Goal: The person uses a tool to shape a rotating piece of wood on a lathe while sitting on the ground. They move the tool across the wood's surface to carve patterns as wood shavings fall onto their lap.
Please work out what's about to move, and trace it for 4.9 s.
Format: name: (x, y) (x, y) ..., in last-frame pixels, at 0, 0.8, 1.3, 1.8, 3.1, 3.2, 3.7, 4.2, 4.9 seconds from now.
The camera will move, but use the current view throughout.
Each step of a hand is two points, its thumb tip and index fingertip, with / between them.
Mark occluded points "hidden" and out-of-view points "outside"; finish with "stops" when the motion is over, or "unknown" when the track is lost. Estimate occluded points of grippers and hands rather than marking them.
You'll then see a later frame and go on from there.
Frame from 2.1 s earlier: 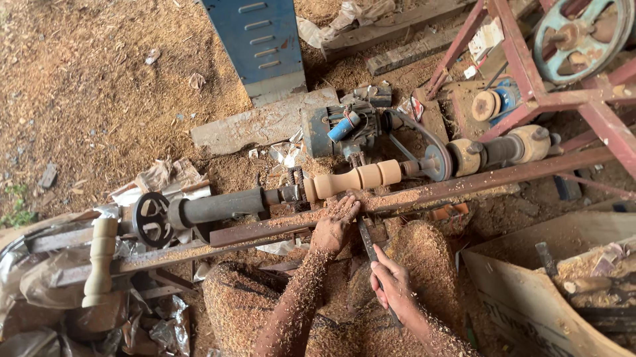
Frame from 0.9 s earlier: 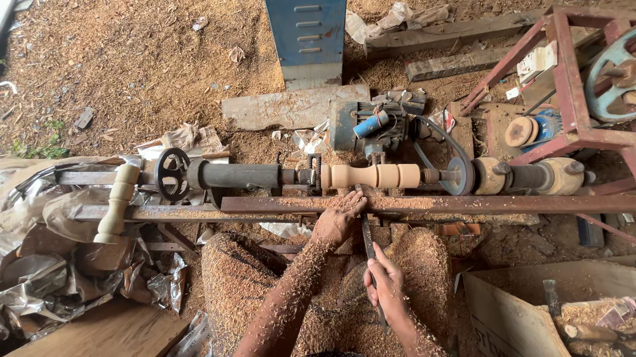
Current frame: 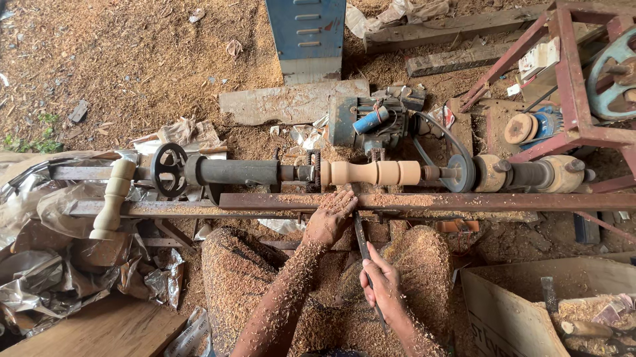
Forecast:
long flat metal chisel: (365, 253) (355, 258) (359, 255) (369, 256) (377, 248) (376, 249) (377, 249) (377, 249) (369, 252)
right hand: (366, 263)/(370, 242) (355, 266)/(361, 246) (361, 268)/(365, 247) (371, 266)/(374, 244) (380, 257)/(379, 235) (381, 257)/(380, 235) (380, 257)/(380, 235) (379, 257)/(380, 236) (370, 260)/(375, 239)

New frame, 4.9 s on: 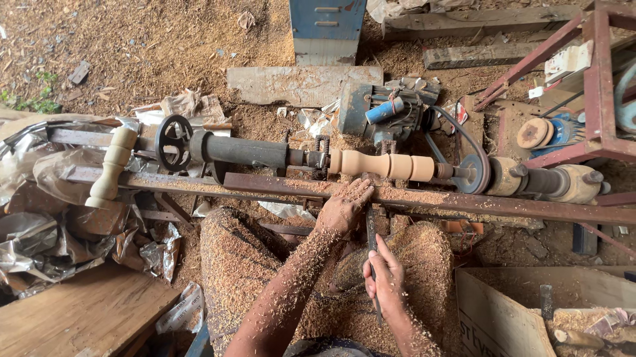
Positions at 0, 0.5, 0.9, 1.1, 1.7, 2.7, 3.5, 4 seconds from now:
long flat metal chisel: (373, 248) (371, 238) (377, 234) (385, 236) (380, 239) (376, 242) (365, 245) (368, 247)
right hand: (373, 256)/(379, 235) (372, 253)/(378, 234) (379, 247)/(381, 228) (389, 245)/(388, 226) (384, 249)/(384, 229) (375, 252)/(379, 232) (362, 254)/(372, 234) (367, 256)/(374, 236)

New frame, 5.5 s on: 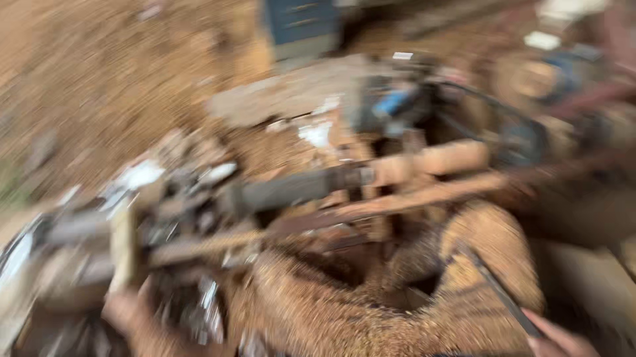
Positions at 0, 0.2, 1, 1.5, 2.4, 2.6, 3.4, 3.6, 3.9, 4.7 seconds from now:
long flat metal chisel: hidden (509, 305) (502, 292) (514, 297) (522, 191) (520, 189) (516, 190) (512, 191) (518, 199) (517, 191)
pale yellow turned wooden leg: (123, 253) (118, 275) (285, 262) (472, 211) (475, 192) (475, 189) (475, 187) (473, 189) (476, 201) (473, 192)
left hand: (168, 255)/(144, 260) (178, 246)/(154, 249) (280, 296)/(256, 273) (418, 239)/(407, 205) (422, 223)/(397, 194) (421, 220)/(396, 193) (422, 219)/(395, 189) (421, 219)/(395, 189) (422, 227)/(396, 197) (420, 215)/(392, 188)

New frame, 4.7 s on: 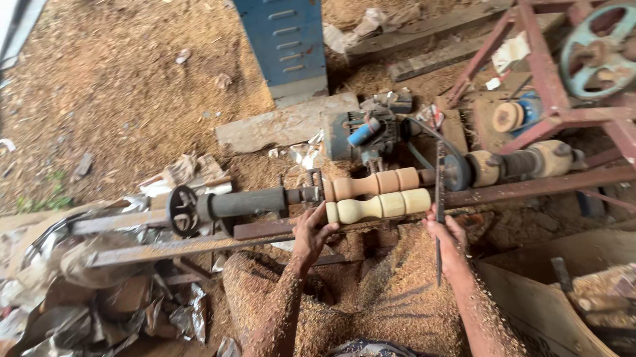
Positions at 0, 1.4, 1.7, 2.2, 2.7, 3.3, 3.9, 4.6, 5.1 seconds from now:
long flat metal chisel: (439, 213) (393, 252) (399, 241) (449, 277) (485, 300) (431, 285) (415, 277) (412, 273) (408, 271)
pale yellow turned wooden leg: (378, 206) (330, 287) (166, 281) (190, 220) (188, 248) (206, 245) stops
left hand: (339, 226)/(323, 202) (311, 341)/(318, 316) (202, 318)/(201, 302) (204, 248)/(189, 246) (200, 269)/(185, 267) (320, 253)/(322, 233) (374, 246)/(384, 220) (383, 241)/(387, 214) (378, 242)/(388, 213)
right hand: (431, 223)/(428, 215) (396, 279)/(389, 270) (397, 272)/(394, 263) (449, 308)/(446, 302) (480, 313)/(477, 310) (444, 307)/(437, 286) (421, 286)/(413, 262) (418, 285)/(413, 261) (414, 285)/(410, 262)

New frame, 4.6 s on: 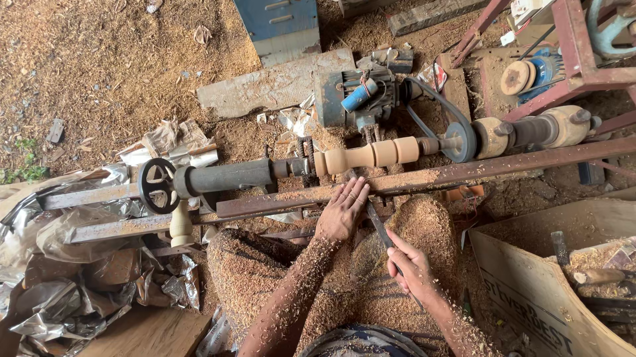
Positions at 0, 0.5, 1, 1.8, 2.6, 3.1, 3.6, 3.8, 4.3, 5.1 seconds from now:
long flat metal chisel: (387, 242) (382, 240) (379, 241) (374, 244) (370, 243) (373, 241) (383, 241) (388, 236) (365, 247) (361, 245)
right hand: (391, 254)/(388, 230) (386, 254)/(385, 231) (382, 255)/(382, 233) (374, 257)/(378, 235) (369, 256)/(375, 234) (375, 257)/(379, 234) (388, 254)/(387, 232) (394, 250)/(390, 230) (365, 262)/(371, 240) (358, 261)/(368, 240)

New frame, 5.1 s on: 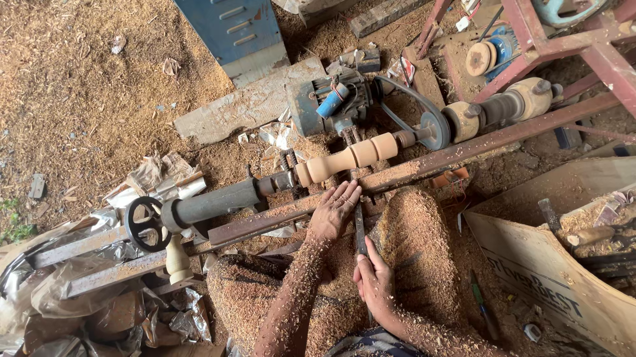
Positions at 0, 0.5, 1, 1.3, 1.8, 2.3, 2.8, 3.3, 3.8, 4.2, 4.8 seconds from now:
long flat metal chisel: (361, 243) (366, 244) (368, 244) (374, 242) (372, 245) (373, 245) (373, 245) (373, 243) (374, 244) (376, 242) (370, 246)
left hand: (345, 211)/(359, 187) (349, 211)/(358, 186) (349, 210)/(357, 186) (356, 213)/(355, 187) (357, 214)/(363, 187) (354, 211)/(364, 187) (354, 213)/(363, 187) (350, 212)/(362, 186) (352, 213)/(361, 187) stops
right hand: (360, 259)/(367, 237) (367, 260)/(371, 238) (370, 260)/(373, 236) (378, 257)/(378, 234) (373, 260)/(376, 238) (373, 259)/(377, 237) (374, 259)/(377, 237) (375, 258)/(378, 236) (377, 258)/(379, 235) (380, 255)/(381, 231) (370, 259)/(374, 237)

